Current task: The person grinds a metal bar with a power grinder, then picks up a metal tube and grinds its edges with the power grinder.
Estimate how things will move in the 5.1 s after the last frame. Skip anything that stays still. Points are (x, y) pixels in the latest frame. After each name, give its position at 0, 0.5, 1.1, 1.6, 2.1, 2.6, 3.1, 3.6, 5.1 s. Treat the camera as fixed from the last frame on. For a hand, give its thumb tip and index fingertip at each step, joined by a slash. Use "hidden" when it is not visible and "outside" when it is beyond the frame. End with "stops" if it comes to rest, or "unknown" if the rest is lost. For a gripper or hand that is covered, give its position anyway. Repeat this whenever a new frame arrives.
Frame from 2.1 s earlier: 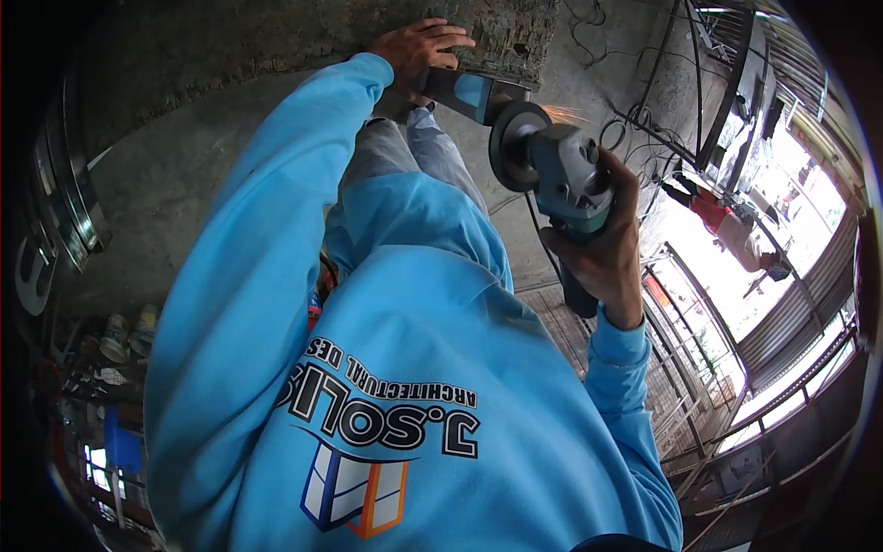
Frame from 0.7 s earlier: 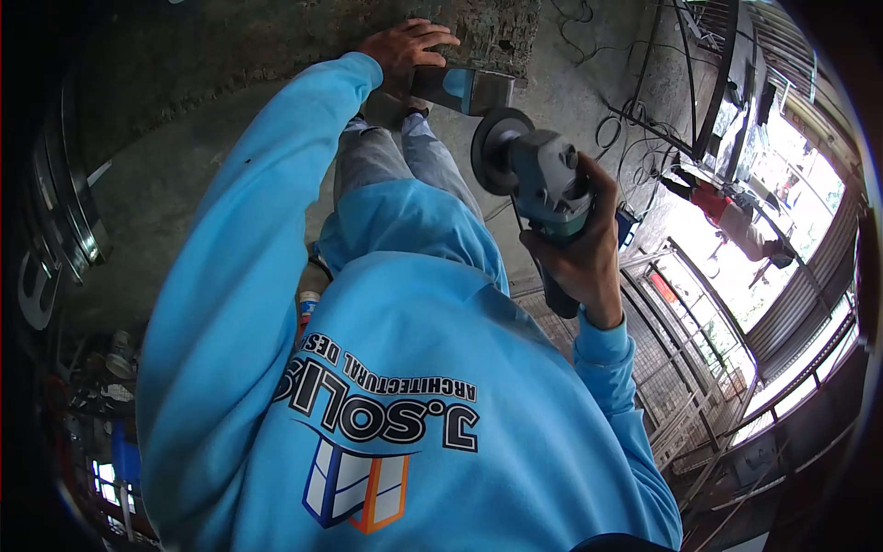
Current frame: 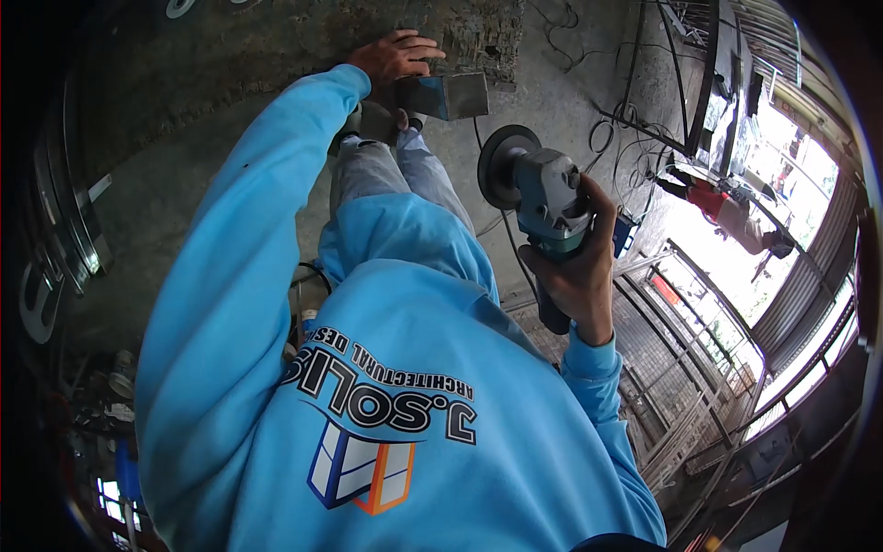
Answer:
angle grinder: (533, 202) (533, 217) (534, 214) (523, 195) (523, 173) (523, 159) (527, 158) (525, 162) (541, 151)
left hand: (407, 91)/(418, 76) (400, 105)/(427, 69) (402, 107)/(420, 67) (401, 107)/(435, 74) (409, 103)/(428, 84) (422, 81)/(425, 78) (421, 81)/(426, 75) (419, 84)/(424, 76) (416, 87)/(428, 78)

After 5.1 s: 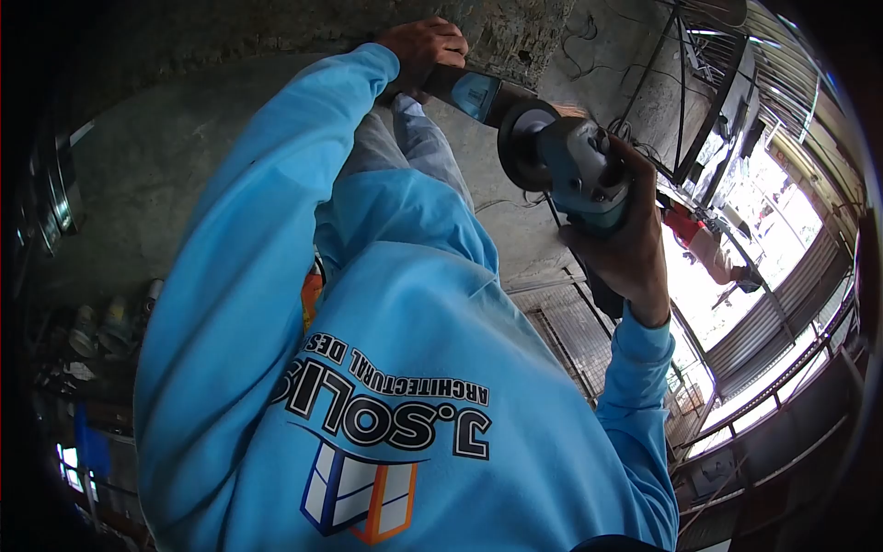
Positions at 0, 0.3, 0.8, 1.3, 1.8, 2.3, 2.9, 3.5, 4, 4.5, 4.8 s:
angle grinder: (579, 179) (580, 183) (576, 186) (580, 182) (578, 183) (565, 219) (561, 195) (564, 187) (548, 248) (548, 250) (544, 235)
left hand: (444, 73)/(459, 67) (425, 77)/(457, 66) (422, 84)/(458, 65) (423, 73)/(455, 62) (423, 74)/(458, 62) (422, 75)/(459, 56) (421, 78)/(457, 62) (434, 72)/(455, 59) (435, 96)/(468, 59) (434, 111)/(458, 63) (422, 85)/(464, 60)
right hand: (574, 226)/(610, 139) (575, 230)/(609, 143) (570, 235)/(607, 148) (570, 232)/(611, 146) (567, 229)/(610, 147) (551, 261)/(598, 186) (546, 237)/(601, 167) (541, 229)/(604, 156) (524, 285)/(584, 226) (523, 283)/(591, 227) (521, 275)/(588, 212)

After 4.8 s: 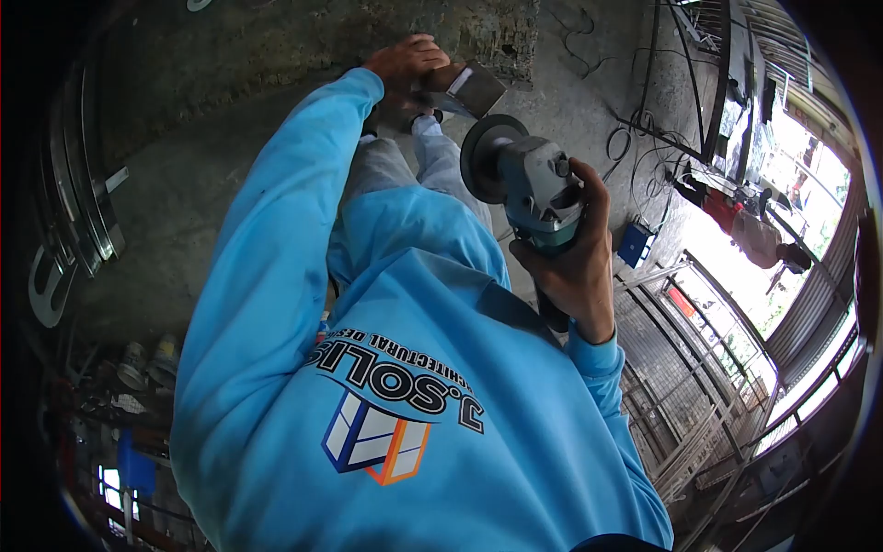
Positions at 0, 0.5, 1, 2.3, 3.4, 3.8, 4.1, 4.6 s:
angle grinder: (537, 195) (528, 190) (523, 185) (530, 169) (533, 183) (553, 199) (546, 200) (552, 195)
left hand: (418, 96)/(449, 63) (421, 109)/(444, 69) (422, 107)/(445, 69) (426, 97)/(444, 69) (425, 87)/(441, 67) (425, 84)/(442, 63) (428, 78)/(445, 64) (429, 89)/(444, 72)
right hand: (523, 244)/(576, 161) (518, 235)/(565, 154) (514, 241)/(553, 149) (530, 216)/(558, 124) (532, 234)/(562, 139) (546, 244)/(582, 159) (540, 244)/(575, 162) (540, 239)/(586, 158)

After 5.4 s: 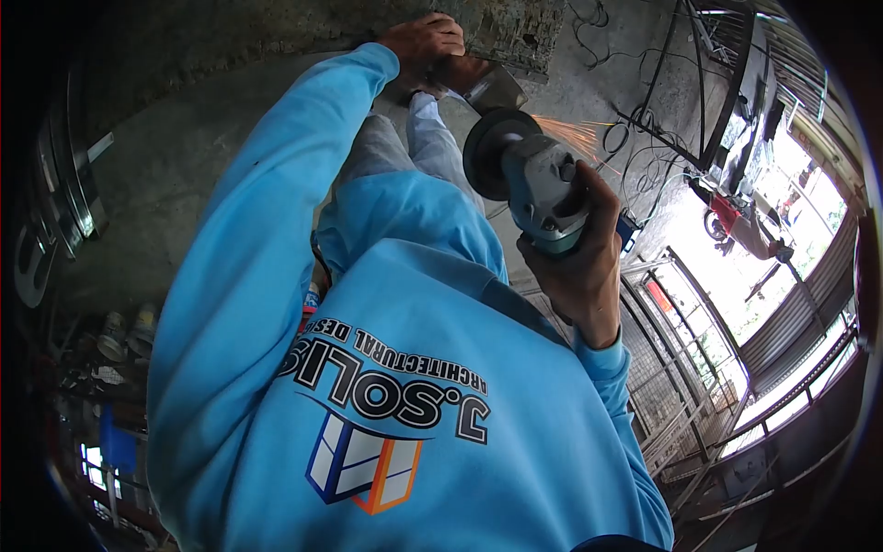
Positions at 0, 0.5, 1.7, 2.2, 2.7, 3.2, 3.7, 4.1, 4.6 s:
angle grinder: (544, 195) (542, 182) (541, 187) (538, 197) (569, 222) (538, 205) (541, 195) (553, 190) (548, 173)
left hand: (426, 80)/(461, 52) (428, 80)/(456, 50) (429, 82)/(455, 52) (426, 80)/(453, 53) (434, 76)/(454, 54) (455, 58)/(460, 55) stops
right hand: (528, 239)/(580, 161) (527, 227)/(577, 147) (531, 233)/(581, 150) (530, 237)/(580, 160) (554, 258)/(609, 193) (528, 249)/(575, 174) (533, 239)/(571, 161) (547, 228)/(593, 156) (536, 220)/(582, 138)

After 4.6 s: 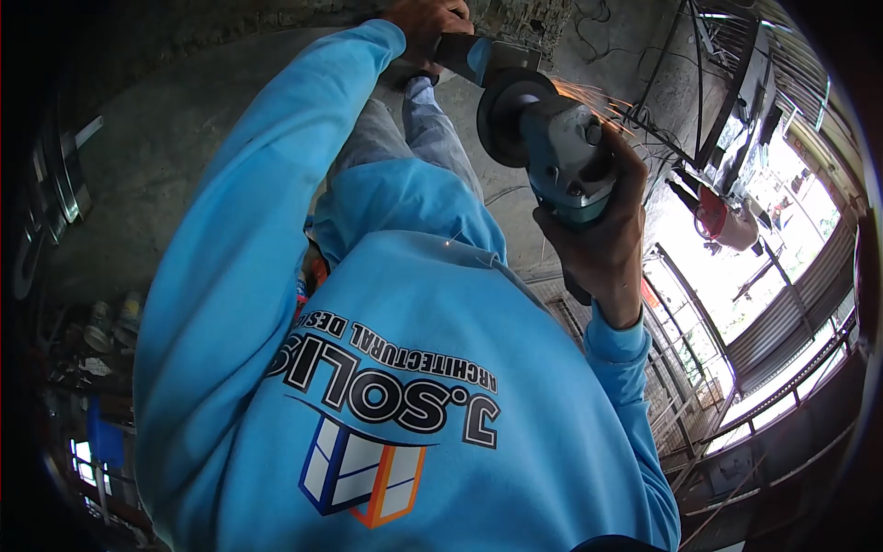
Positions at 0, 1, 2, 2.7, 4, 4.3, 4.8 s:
angle grinder: (566, 161) (575, 145) (575, 149) (579, 212) (573, 166) (576, 146) (577, 197)
right hand: (548, 211)/(604, 128) (560, 187)/(619, 110) (563, 190)/(618, 115) (561, 248)/(621, 188) (565, 203)/(612, 127) (565, 189)/(615, 111) (564, 236)/(615, 166)

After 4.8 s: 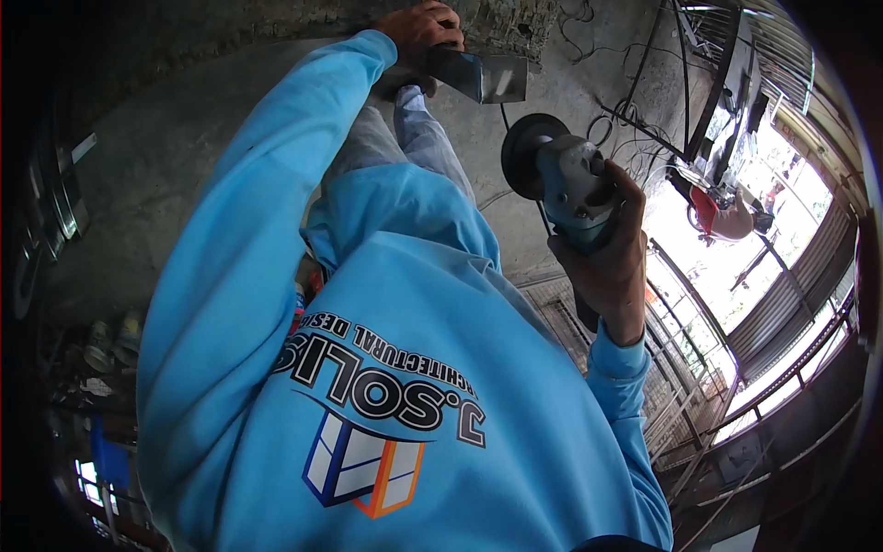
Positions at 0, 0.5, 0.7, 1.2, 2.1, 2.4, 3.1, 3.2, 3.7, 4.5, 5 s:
angle grinder: (574, 195) (563, 205) (565, 216) (566, 216) (553, 187) (558, 186) (561, 179) (561, 179) (561, 169) (576, 205) (560, 203)
left hand: (453, 47)/(455, 41) (438, 42)/(437, 45) (439, 41)/(443, 45) (446, 44)/(453, 44) stops
right hand: (563, 233)/(609, 162) (548, 240)/(605, 181) (548, 248)/(604, 193) (547, 251)/(606, 196) (533, 225)/(596, 160) (540, 221)/(597, 157) (549, 219)/(601, 145) (551, 222)/(601, 144) (551, 216)/(601, 137) (557, 247)/(608, 174) (538, 246)/(599, 175)

